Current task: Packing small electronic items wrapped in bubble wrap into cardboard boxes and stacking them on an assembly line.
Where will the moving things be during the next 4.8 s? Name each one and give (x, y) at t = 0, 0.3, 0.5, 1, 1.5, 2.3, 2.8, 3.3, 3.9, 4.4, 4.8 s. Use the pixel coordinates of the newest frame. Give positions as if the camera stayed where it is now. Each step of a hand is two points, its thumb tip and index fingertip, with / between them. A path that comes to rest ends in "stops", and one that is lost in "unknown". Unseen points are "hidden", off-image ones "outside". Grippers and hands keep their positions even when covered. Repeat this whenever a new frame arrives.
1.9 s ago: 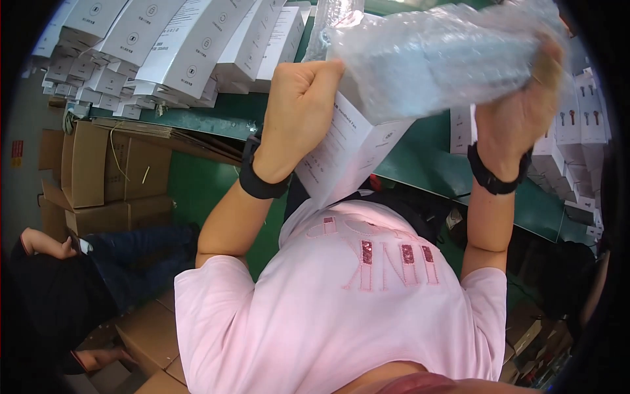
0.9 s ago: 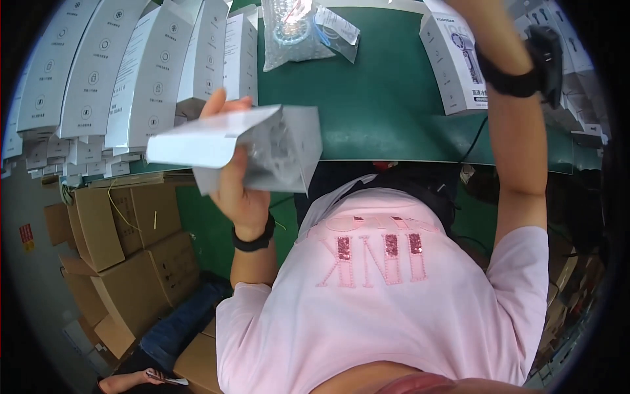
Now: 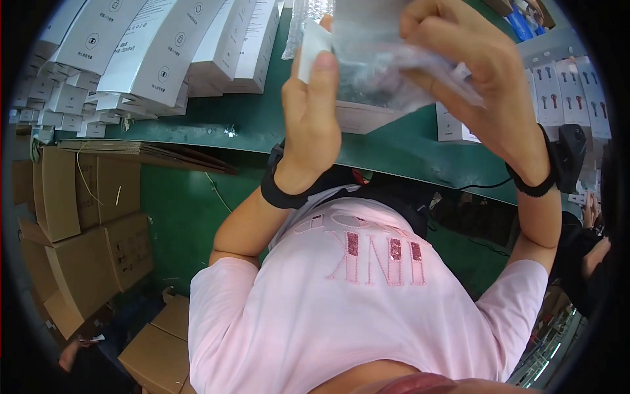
white product box: (369, 94) (380, 88) (408, 65) (377, 87) (366, 87) (494, 199) (555, 187) (559, 187) hidden hidden hidden
bubble-wrapped blue fan: (362, 71) (365, 59) (397, 64) hidden hidden hidden hidden hidden hidden hidden hidden
small clear accessory bag: (418, 77) (377, 89) hidden hidden hidden hidden hidden hidden hidden hidden hidden
white product box: hidden hidden hidden hidden hidden (538, 50) (538, 50) (538, 50) (553, 30) (371, 34) (336, 170)
left hand: (322, 58)/(330, 27) (353, 73)/(337, 35) (405, 126)/(363, 24) (354, 130)/(365, 70) (358, 129)/(334, 45) (403, 266)/(452, 104) (488, 91)/(454, 12) (503, 31)/outside unknown
right hand: (420, 83)/(401, 50) (450, 102)/(396, 24) (424, 158)/(404, 130) (380, 96)/(374, 22) (394, 123)/(372, 87) (476, 237)/(536, 159) (557, 181)/(570, 190) (547, 186)/(560, 182) (573, 238)/(593, 247) (498, 108)/(512, 76) (484, 58)/(488, 22)

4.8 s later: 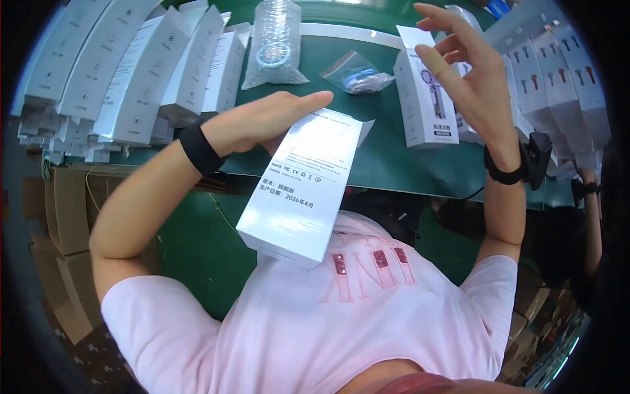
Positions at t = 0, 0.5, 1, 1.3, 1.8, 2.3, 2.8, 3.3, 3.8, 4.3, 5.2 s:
white product box: (303, 185) (321, 144) (305, 150) (305, 150) (305, 150) (312, 145) (298, 139) (262, 83) (289, 75) (309, 80) (296, 80)
bubble-wrapped blue fan: (274, 44) (284, 43) (263, 24) (287, 52) (284, 35) (368, 29) (295, 60) (262, 68) (281, 61) (289, 53) hidden
small clear accessory bag: (358, 76) (358, 76) (358, 76) (358, 76) (358, 76) (358, 76) (358, 76) (358, 76) outside hidden hidden
left hand: (326, 95)/(319, 128) (333, 85)/(303, 83) (283, 115)/(259, 67) (260, 111)/(228, 61) (275, 117)/(258, 78) (320, 84)/(293, 88) (259, 47)/(260, 84) (203, 61)/(225, 89) (226, 38)/(258, 12) (265, 69)/(258, 27) (289, 108)/(281, 53)
right hand: (418, 47)/(421, 6) (272, 38)/(300, 18) (264, 42)/outside (309, 96)/(266, 49) (281, 8)/outside outside outside outside outside (343, 85)/(342, 89) (290, 68)/(288, 19)

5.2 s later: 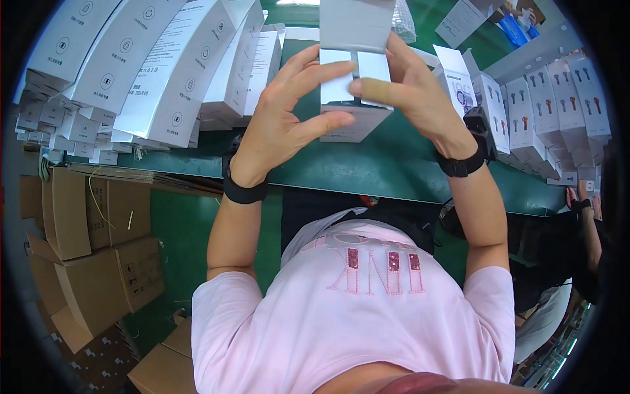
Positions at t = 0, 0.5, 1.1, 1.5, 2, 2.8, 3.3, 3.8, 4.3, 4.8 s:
white product box: (354, 94) (351, 96) (398, 102) (443, 121) (428, 119) (506, 167) (551, 195) (581, 198) hidden hidden
bubble-wrapped blue fan: (404, 20) (404, 20) (404, 20) (404, 20) (404, 20) (404, 20) outside (427, 14) (339, 35) (346, 4)
left hand: (348, 122)/(345, 64) (349, 122)/(325, 45) (372, 114)/(367, 52) (414, 116)/(436, 80) (398, 109)/(414, 62) outside outside outside (299, 16)/(338, 11) outside
right hand: (361, 82)/(348, 29) (377, 110)/(349, 84) (385, 124)/(399, 57) (435, 132)/(444, 92) (440, 112)/(431, 86) (492, 181)/(531, 149) (562, 188)/(570, 193) (569, 184)/(588, 168) (368, 109)/(349, 55) (403, 58)/(404, 11)

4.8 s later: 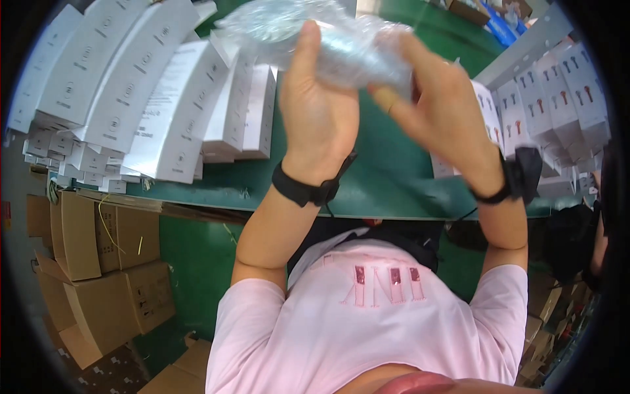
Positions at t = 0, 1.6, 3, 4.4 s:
bubble-wrapped blue fan: (320, 47) (301, 66) (411, 147) (490, 142)
left hand: (297, 22)/(326, 12) (308, 219)/(250, 152) (385, 179)/(343, 133) (362, 94)/(329, 80)
right hand: (387, 85)/(383, 38) (365, 0)/(371, 3) (478, 181)/(488, 142) (533, 88)/(510, 69)

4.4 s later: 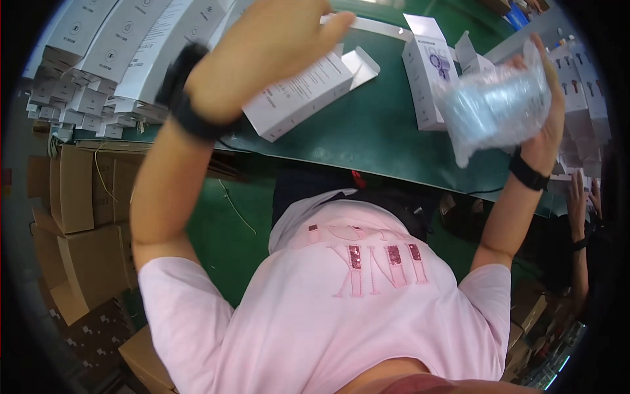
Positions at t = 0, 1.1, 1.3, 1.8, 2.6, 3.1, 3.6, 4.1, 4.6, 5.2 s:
white product box: (300, 94) (375, 83) (394, 82) (375, 130) (313, 88) (300, 90) (319, 90) (295, 90) (310, 84) (570, 221)
bubble-wrapped blue fan: (492, 108) (518, 120) (557, 99) (420, 79) (327, 77) (313, 69) (337, 86) hidden hidden hidden
small clear accessory bag: hidden (392, 89) (392, 89) hidden hidden (301, 107) hidden hidden hidden hidden
left hand: (350, 36)/(321, 26) (402, 7)/outside (408, 11)/(391, 18) (348, 58)/(374, 62) (302, 58)/(286, 23) (250, 64)/(278, 34) (315, 129)/(291, 66) (313, 124)/(279, 58) (314, 125)/(302, 70) (364, 159)/(370, 103)
right hand: (542, 60)/(518, 39) (576, 135)/(564, 129) unknown

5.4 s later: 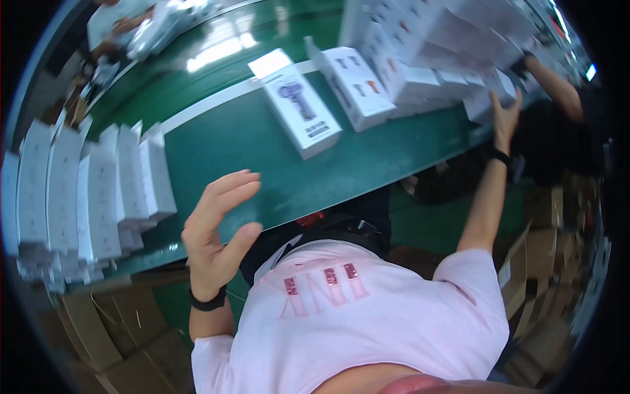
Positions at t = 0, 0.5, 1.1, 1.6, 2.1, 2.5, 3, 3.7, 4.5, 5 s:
white product box: (489, 96) (503, 91) hidden hidden hidden hidden hidden hidden hidden hidden
bubble-wrapped blue fan: hidden hidden (124, 130) (133, 123) (166, 187) (183, 188) (268, 208) (401, 161) (324, 171) (270, 150)
white product box with purple fan picture: (298, 106) (298, 106) (298, 106) (298, 106) (298, 106) (298, 106) (298, 106) (255, 85) (200, 135) (212, 143)
left hand: (255, 227)/(248, 188) (261, 193)/(240, 149) (269, 221)/(239, 175) (164, 211)/(173, 183) (227, 234)/(186, 196) (221, 235)/(183, 209) (269, 269)/(251, 207) (254, 97)/(250, 74) (222, 118)/(226, 107) (231, 146)/(242, 95)
right hand: (491, 89)/(517, 87) (445, 104)/(462, 82) (177, 85)/(194, 25) (155, 126)/(161, 117) (248, 140)/(223, 100) (243, 190)/(215, 182) (352, 224)/(305, 75) (421, 120)/(402, 95) (311, 129)/(290, 104) (259, 147)/(258, 132)

